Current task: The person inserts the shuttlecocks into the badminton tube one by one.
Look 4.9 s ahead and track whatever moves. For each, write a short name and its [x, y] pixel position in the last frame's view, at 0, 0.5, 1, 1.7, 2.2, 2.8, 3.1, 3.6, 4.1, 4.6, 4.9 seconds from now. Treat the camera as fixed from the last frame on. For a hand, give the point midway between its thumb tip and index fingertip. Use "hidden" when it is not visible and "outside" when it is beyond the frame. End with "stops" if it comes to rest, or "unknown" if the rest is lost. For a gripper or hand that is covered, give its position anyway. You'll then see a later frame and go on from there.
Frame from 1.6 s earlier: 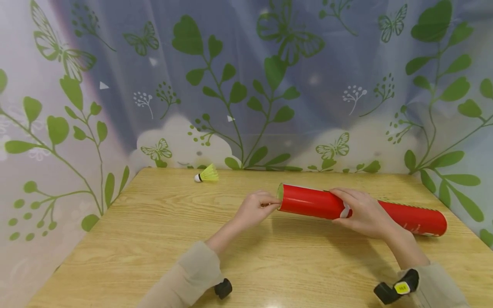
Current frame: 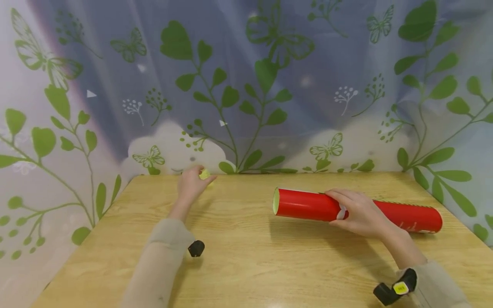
yellow shuttlecock: [204, 175] [204, 175] [204, 175] [207, 180] [206, 186] [216, 185] [225, 189] [234, 191] [249, 198] [262, 203] [267, 202]
left hand: [212, 171] [211, 174] [211, 176] [206, 183] [201, 180] [210, 177] [220, 179] [229, 182] [240, 187] [253, 191] [259, 190]

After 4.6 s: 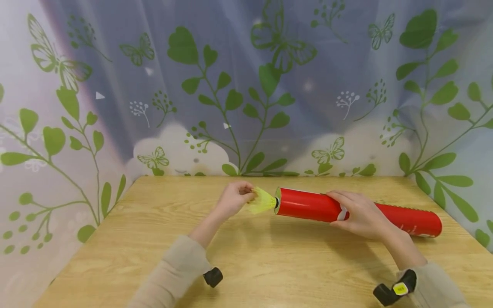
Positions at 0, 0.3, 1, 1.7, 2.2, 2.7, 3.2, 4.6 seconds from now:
yellow shuttlecock: [264, 202] [269, 202] [271, 203] [273, 204] [274, 203] [276, 203] hidden hidden
left hand: [256, 192] [261, 192] [264, 195] [266, 197] [271, 197] [274, 198] [277, 200] [258, 196]

